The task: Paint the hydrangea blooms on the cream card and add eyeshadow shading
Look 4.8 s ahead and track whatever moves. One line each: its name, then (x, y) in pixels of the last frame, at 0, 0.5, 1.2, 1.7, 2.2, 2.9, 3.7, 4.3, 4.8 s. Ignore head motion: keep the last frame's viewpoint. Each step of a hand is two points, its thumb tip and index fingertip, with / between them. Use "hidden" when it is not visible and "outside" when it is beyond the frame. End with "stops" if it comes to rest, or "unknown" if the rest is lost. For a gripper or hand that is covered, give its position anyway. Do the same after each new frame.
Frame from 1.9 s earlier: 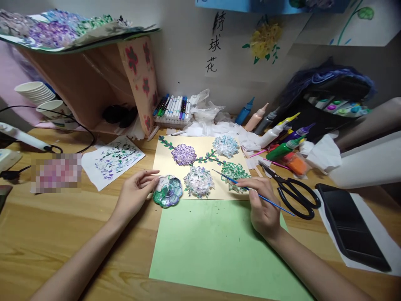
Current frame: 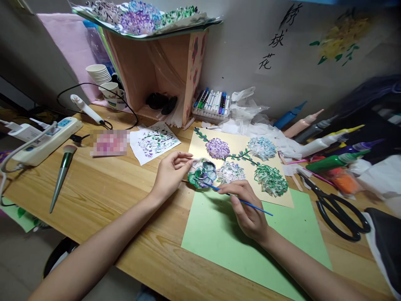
thin blue paintbrush: (238, 200) (236, 194) (295, 195) (301, 198) (307, 202) (282, 182) (304, 198) (257, 200) (250, 192)
right hand: (232, 197)/(219, 194) (230, 191)/(218, 192) (286, 193)/(277, 186) (293, 196)/(283, 190) (295, 198)/(284, 192) (274, 180)/(262, 178) (276, 187)/(262, 188) (247, 194)/(234, 195) (243, 187)/(232, 191)

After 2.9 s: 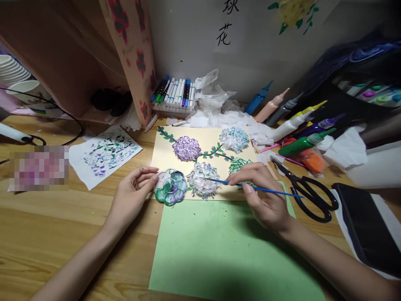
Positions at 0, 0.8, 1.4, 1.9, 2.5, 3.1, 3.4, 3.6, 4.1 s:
thin blue paintbrush: (253, 187) (275, 217) (224, 221) (218, 208) (223, 221) (226, 211) (218, 205) (218, 196) (208, 218)
flower-shaped paint palette: (170, 186) (170, 189) (167, 190) (166, 189) (167, 191) (166, 193) (166, 193) (167, 194) (170, 195)
right hand: (244, 185)/(231, 185) (244, 202)/(228, 204) (215, 212)/(199, 217) (210, 202)/(199, 208) (213, 209)/(198, 210) (215, 203)/(201, 206) (210, 200)/(199, 204) (213, 192)/(202, 200) (200, 213)/(185, 215)

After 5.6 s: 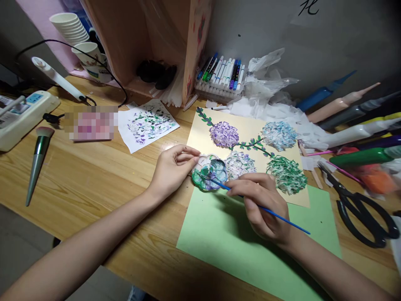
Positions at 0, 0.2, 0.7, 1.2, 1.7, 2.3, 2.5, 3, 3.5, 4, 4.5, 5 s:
thin blue paintbrush: (257, 205) (248, 207) (327, 189) (335, 198) (319, 194) (303, 199) (301, 198) (307, 205) (266, 200) (268, 197) (264, 189) (278, 205)
left hand: (204, 158)/(200, 156) (203, 158)/(200, 155) (201, 155)/(196, 153) (202, 153)/(193, 151) (203, 154)/(195, 152) (202, 155)/(196, 153) (202, 155)/(195, 153) (201, 154)/(194, 151) (200, 154)/(195, 151) (202, 157)/(196, 153) (201, 159)/(197, 156) (198, 160)/(197, 159)
right hand: (244, 196)/(229, 197) (238, 197)/(224, 197) (316, 181)/(288, 181) (317, 190)/(295, 189) (306, 188)/(288, 186) (291, 196)/(276, 191) (290, 195)/(275, 191) (287, 198)/(270, 191) (258, 195)/(244, 192) (257, 191)/(243, 187) (256, 189)/(242, 185) (264, 198)/(247, 197)

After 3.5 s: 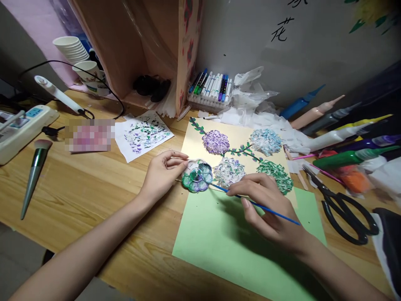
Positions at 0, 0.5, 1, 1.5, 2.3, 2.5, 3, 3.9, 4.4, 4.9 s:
thin blue paintbrush: (252, 203) (254, 201) (250, 193) (262, 208) (253, 202) (264, 207) (248, 207) (242, 206) (238, 209) (232, 211)
left hand: (193, 162)/(188, 159) (195, 165)/(190, 161) (194, 167)/(190, 164) (191, 168)/(190, 167) stops
right hand: (246, 199)/(233, 197) (245, 196)/(232, 192) (244, 193)/(231, 190) (250, 201)/(235, 201) (245, 200)/(234, 203) (250, 203)/(238, 207) (240, 205)/(227, 210) (233, 205)/(219, 208) (226, 208)/(212, 208) (225, 207)/(211, 206)

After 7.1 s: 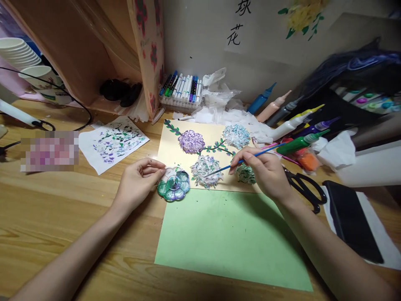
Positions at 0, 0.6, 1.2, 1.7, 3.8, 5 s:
thin blue paintbrush: (246, 161) (254, 157) (254, 157) (318, 152) (95, 160) (95, 160)
flower-shaped paint palette: (174, 184) (174, 184) (174, 183) (148, 164) (136, 157) (136, 157)
purple paint squeeze bottle: (315, 129) (315, 129) (315, 129) (315, 129) (315, 129) (213, 141)
left hand: (169, 171)/(165, 168) (170, 170)/(164, 168) (169, 170)/(163, 168) (138, 153)/(134, 152) (202, 132)/(203, 143) (223, 108)/(242, 134)
right hand: (245, 151)/(236, 166) (252, 146)/(240, 160) (251, 152)/(241, 166) (308, 142)/(285, 162) unknown

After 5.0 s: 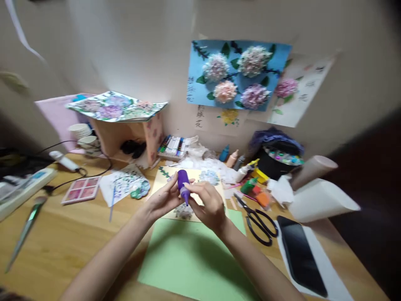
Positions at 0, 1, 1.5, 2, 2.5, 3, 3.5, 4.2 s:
purple paint squeeze bottle: (184, 185) (142, 177) stops
left hand: (179, 172)/(190, 183) (142, 184)/(137, 179) (143, 184)/(138, 182) (144, 183)/(139, 178) (144, 182)/(137, 181) (144, 182)/(138, 182) stops
right hand: (191, 194)/(185, 188) (139, 185)/(137, 180) (142, 186)/(140, 182) (140, 186)/(140, 180) (141, 185)/(140, 180) (142, 186)/(141, 181) stops

